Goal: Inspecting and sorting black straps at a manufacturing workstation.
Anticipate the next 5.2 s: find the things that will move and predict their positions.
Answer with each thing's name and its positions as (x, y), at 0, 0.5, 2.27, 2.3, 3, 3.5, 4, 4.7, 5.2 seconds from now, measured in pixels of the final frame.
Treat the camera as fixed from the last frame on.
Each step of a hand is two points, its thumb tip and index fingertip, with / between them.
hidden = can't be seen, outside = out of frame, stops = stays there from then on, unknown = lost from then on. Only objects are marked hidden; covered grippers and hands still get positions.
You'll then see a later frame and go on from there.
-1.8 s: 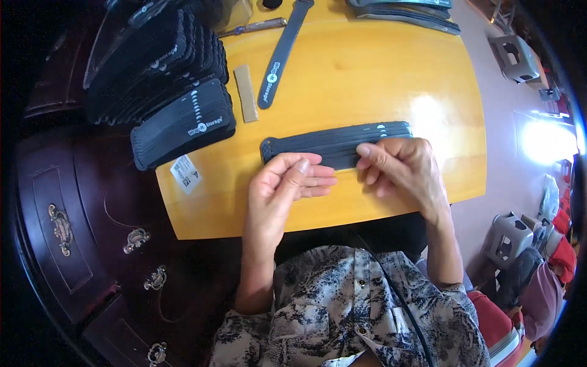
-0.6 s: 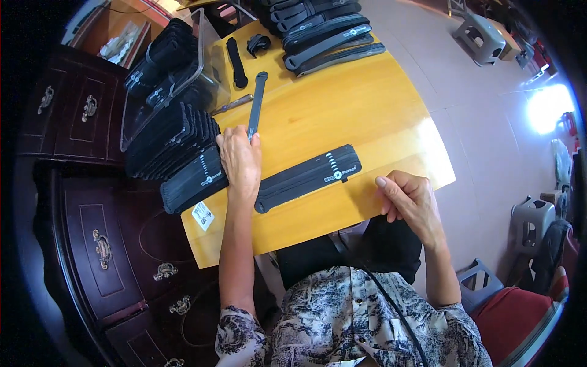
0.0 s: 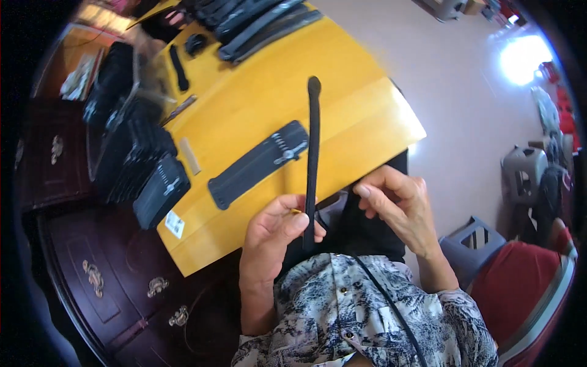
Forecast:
black strap bunch with white logo: (313, 163) (377, 162) (366, 146) (365, 145) (363, 145) (366, 144) (363, 144) (362, 143) (355, 139)
left hand: (300, 214)/(310, 200) (372, 194)/(366, 182) (366, 209)/(362, 193) (366, 209)/(362, 193) (363, 209)/(361, 192) (364, 210)/(366, 195) (360, 204)/(358, 192) (362, 207)/(365, 198) (354, 206)/(352, 196)
right hand: (363, 187)/(364, 190) (387, 214)/(387, 207) (379, 199)/(376, 195) (378, 200)/(374, 196) (376, 203)/(373, 205) (374, 205)/(375, 209) (373, 209)/(373, 205) (376, 205)/(379, 198) (367, 203)/(374, 202)

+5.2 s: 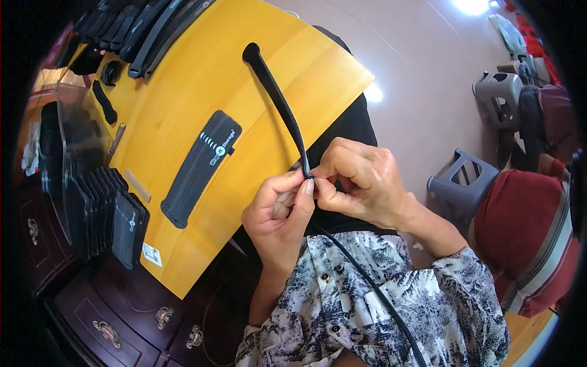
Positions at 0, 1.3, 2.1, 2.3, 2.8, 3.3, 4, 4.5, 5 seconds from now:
black strap bunch with white logo: (283, 108) (286, 99) (280, 96) (304, 100) (347, 111) (294, 122) (285, 129) (276, 135) (285, 143)
single black strap with white logo: hidden hidden hidden (330, 139) (361, 32) outside (224, 32) (214, 39) (214, 39)
left hand: (308, 185)/(301, 174) (292, 168)/(298, 168) (323, 161)/(326, 170) (321, 161)/(331, 176) (333, 179)/(336, 197) (291, 185)/(305, 195) (287, 189)/(288, 182) (282, 200)/(282, 197) (287, 206)/(289, 206)
right hand: (322, 177)/(329, 174) (306, 173)/(300, 148) (325, 141)/(328, 145) (341, 123)/(334, 127) outside/(350, 8) outside (195, 76)/(198, 72) (288, 79)/(283, 63) (298, 87)/(299, 75)

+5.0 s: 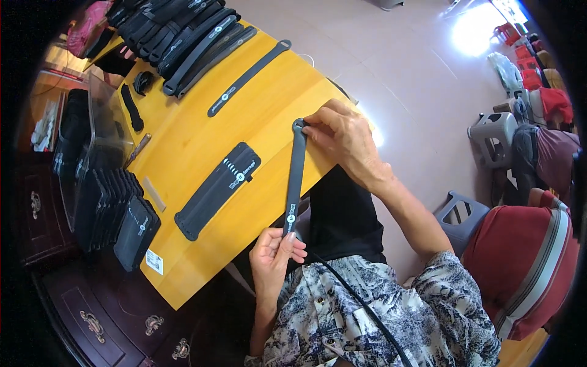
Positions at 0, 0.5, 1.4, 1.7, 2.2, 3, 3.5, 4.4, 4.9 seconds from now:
black strap bunch with white logo: (295, 179) (297, 181) (305, 179) (310, 173) (308, 159) (316, 146) (316, 152) (327, 153) (315, 160)
left hand: (291, 234)/(292, 235) (291, 235)/(293, 238) (300, 235)/(302, 239) (288, 226)/(299, 231) (300, 221)/(303, 205) (320, 215)/(316, 206) (322, 216)/(318, 208) (311, 215)/(312, 206) (317, 212)/(318, 198)
right hand: (311, 132)/(312, 122) (315, 121)/(319, 117) (421, 136)/(425, 136) (331, 224)/(332, 210) (315, 228)/(318, 215) (332, 210)/(331, 206) (332, 211)/(333, 213) (324, 211)/(327, 213) (335, 219)/(344, 221)

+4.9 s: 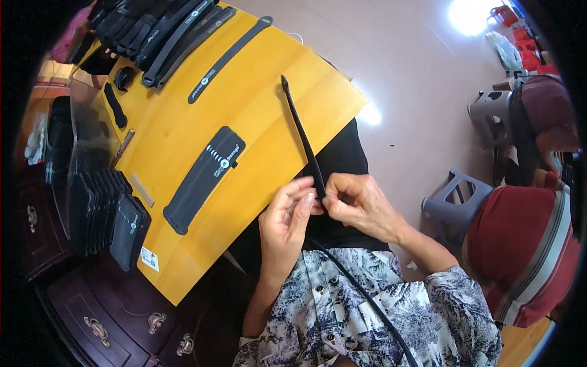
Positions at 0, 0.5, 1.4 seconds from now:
black strap bunch with white logo: (305, 139) (300, 183) (311, 200)
left hand: (309, 196)/(310, 181) (282, 147)/(275, 125) (293, 198)/(288, 177)
right hand: (329, 202)/(340, 204) (332, 241)/(338, 234) (318, 187)/(320, 176)

